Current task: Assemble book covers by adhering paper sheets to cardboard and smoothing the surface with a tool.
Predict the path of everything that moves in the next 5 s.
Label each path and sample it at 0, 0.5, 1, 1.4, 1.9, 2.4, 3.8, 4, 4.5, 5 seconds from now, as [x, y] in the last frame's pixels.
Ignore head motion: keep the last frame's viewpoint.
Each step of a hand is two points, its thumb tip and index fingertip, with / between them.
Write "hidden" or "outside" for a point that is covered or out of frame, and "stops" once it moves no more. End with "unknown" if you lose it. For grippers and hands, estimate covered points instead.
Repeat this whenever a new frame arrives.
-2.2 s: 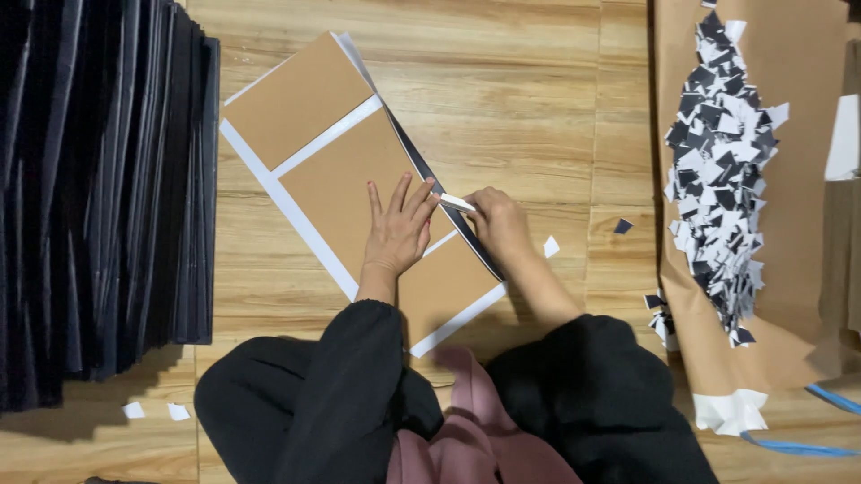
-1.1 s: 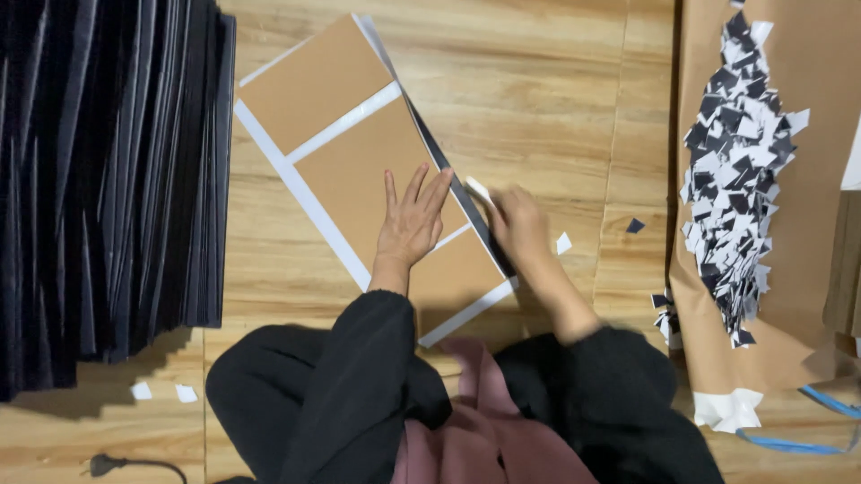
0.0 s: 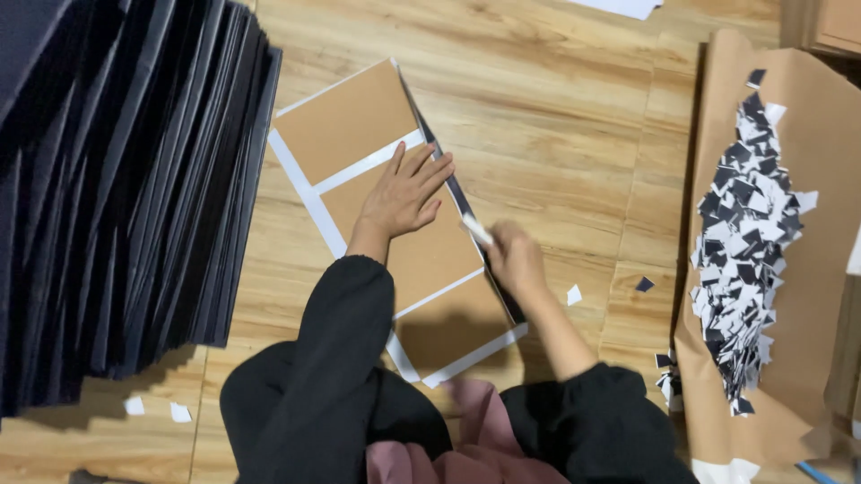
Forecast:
cardboard book cover with black-and-white paper edges: [398, 226] [394, 223] [390, 217] [385, 214] [390, 211] [389, 202] [395, 231] [398, 242] [401, 274] [405, 245]
flat white smoothing tool: [479, 231] [461, 182] [453, 215] [444, 141] [445, 158] [439, 161] [559, 227] [568, 253] [590, 315] [590, 315]
left hand: [438, 203]/[455, 163] [424, 193]/[440, 166] [422, 167]/[433, 128] [413, 156]/[416, 117] [403, 88]/[386, 95] [394, 84]/[384, 91] [421, 176]/[413, 153] [396, 189]/[378, 172] [442, 296]/[424, 259] [455, 295]/[441, 255]
right hand: [487, 243]/[490, 237] [467, 194]/[470, 192] [464, 227]/[468, 220] [449, 164]/[452, 158] [450, 168]/[452, 160] [450, 167]/[446, 159] [554, 234]/[576, 217] [566, 295]/[590, 282] [497, 269]/[509, 266] [496, 259]/[498, 250]

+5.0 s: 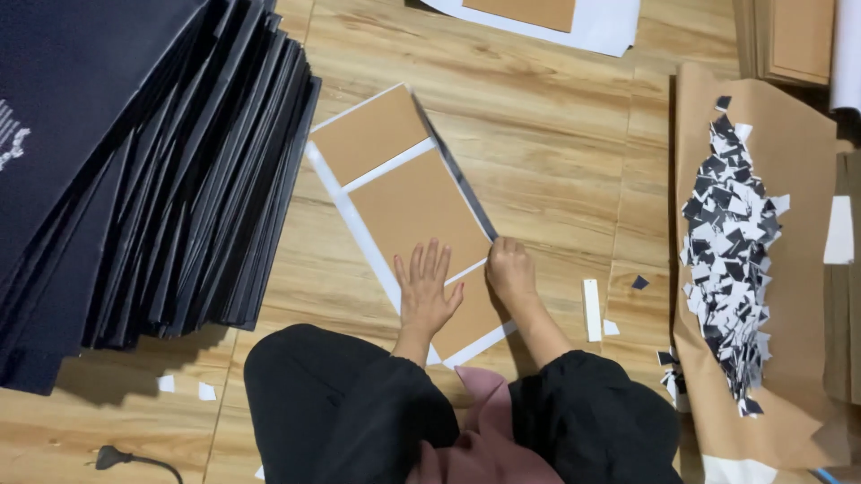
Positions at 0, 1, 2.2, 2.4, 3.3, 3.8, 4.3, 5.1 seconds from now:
cardboard book cover with black-and-white paper edges: [417, 226] [498, 188] [489, 160] [485, 154] [526, 66] stops
left hand: [461, 285]/[448, 248] [426, 369]/[422, 337] [425, 183]/[431, 152] [411, 167]/[416, 140] [418, 385]/[419, 349] [411, 390]/[411, 358] [411, 395]/[411, 362] [414, 402]/[416, 371]
right hand: [498, 259]/[500, 250] [514, 354]/[520, 338] [485, 408]/[523, 338] [485, 407]/[523, 332] [480, 414]/[521, 343] [481, 406]/[509, 356] [482, 399]/[507, 361] [487, 396]/[505, 371]

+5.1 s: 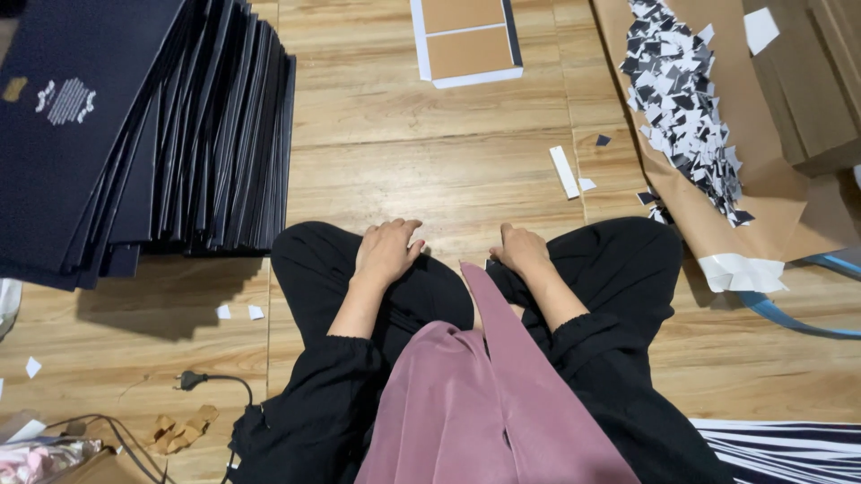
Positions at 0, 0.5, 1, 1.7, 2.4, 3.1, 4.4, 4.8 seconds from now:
left hand: [422, 242]/[419, 224] [425, 239]/[422, 221] [435, 226]/[427, 204] [458, 128]/[448, 98] [172, 110]/[113, 68] [164, 92]/[104, 55] [166, 147]/[147, 181] [161, 138]/[92, 118]
right hand: [493, 250]/[506, 232] [490, 247]/[504, 226] [490, 248]/[506, 190] [499, 253]/[513, 191] [492, 252]/[508, 187] [488, 251]/[503, 187] [490, 258]/[506, 203] [495, 253]/[510, 212]

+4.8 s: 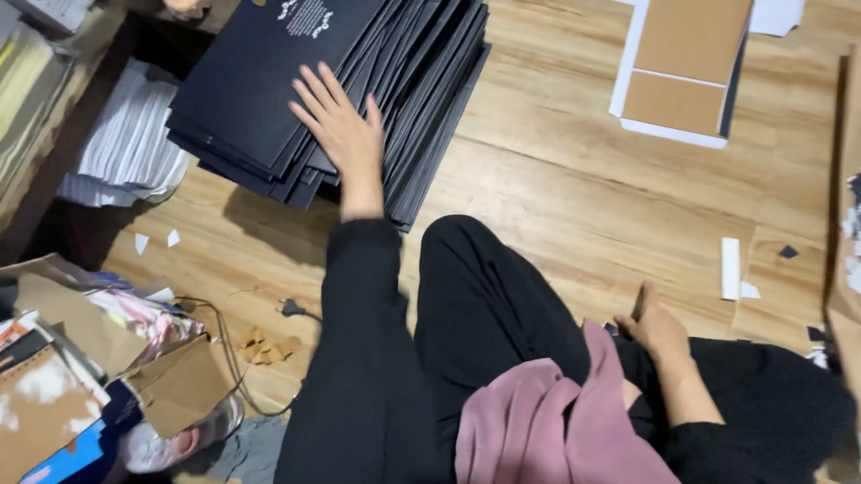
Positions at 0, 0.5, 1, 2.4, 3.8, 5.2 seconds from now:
cardboard book cover with black-and-white paper edges: [686, 40] [686, 40] [686, 40] [585, 144] [573, 212] [567, 213]
flat white smoothing tool: [730, 269] [730, 269] [730, 269] [730, 269] hidden [726, 201]
left hand: [367, 106]/[324, 71] [411, 245]/[405, 220] unknown
right hand: [616, 322]/[648, 287] [620, 313]/[644, 289] [627, 315]/[649, 297] [647, 198]/[665, 185] [633, 166]/[655, 132] [725, 212]/[736, 188]

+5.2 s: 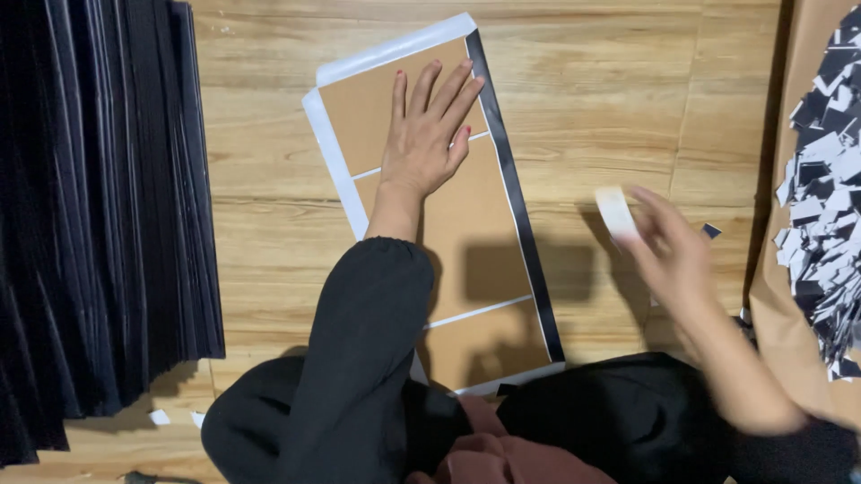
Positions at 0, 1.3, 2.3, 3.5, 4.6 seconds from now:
cardboard book cover with black-and-white paper edges: [437, 218] [440, 234] stops
flat white smoothing tool: [618, 218] [492, 131] [481, 33] [481, 101] [531, 361]
left hand: [466, 132]/[481, 83] [464, 125]/[473, 71] [465, 133]/[442, 59] [489, 194]/[501, 157] [508, 305]/[560, 273]
right hand: [616, 242]/[629, 197] [505, 153]/[499, 126] [480, 85]/[477, 83] [494, 126]/[491, 105] [550, 358]/[539, 344]

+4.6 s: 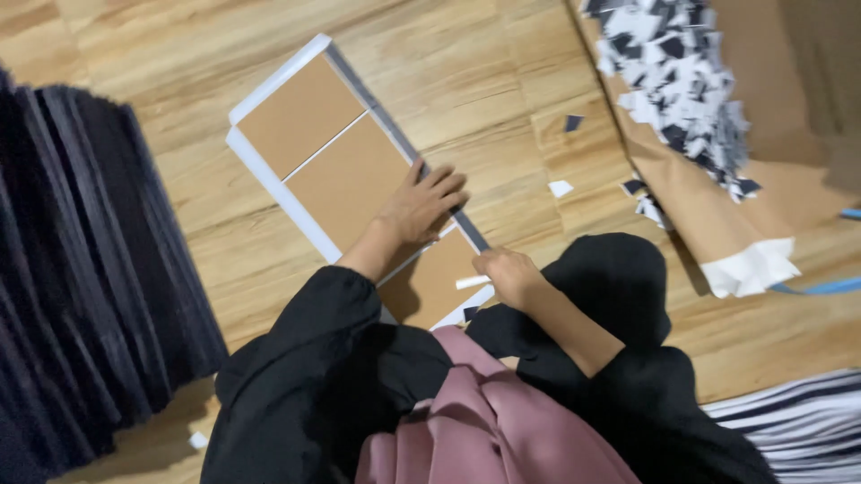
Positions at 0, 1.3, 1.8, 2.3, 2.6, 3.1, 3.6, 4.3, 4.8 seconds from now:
cardboard book cover with black-and-white paper edges: [361, 195] [348, 178] [340, 170] [336, 173] [333, 172] [332, 179] [333, 171] [329, 174] [323, 176]
flat white smoothing tool: [475, 281] [462, 197] [472, 174] [455, 222] [437, 198] [417, 201] [360, 127] [316, 48] [276, 45]
left hand: [436, 239]/[464, 196] [395, 198]/[396, 136] [402, 207]/[412, 153] [392, 185]/[401, 153] [384, 181]/[396, 154] [379, 166]/[388, 125] [330, 128]/[331, 94] [317, 122]/[322, 105] [315, 121]/[315, 106]
right hand: [491, 273]/[478, 265] [451, 220]/[467, 191] [471, 180]/[468, 173] [453, 221]/[453, 213] [437, 201]/[443, 201] [422, 199]/[427, 195] [364, 131]/[368, 126] [326, 78]/[323, 63] [288, 68]/[281, 55]

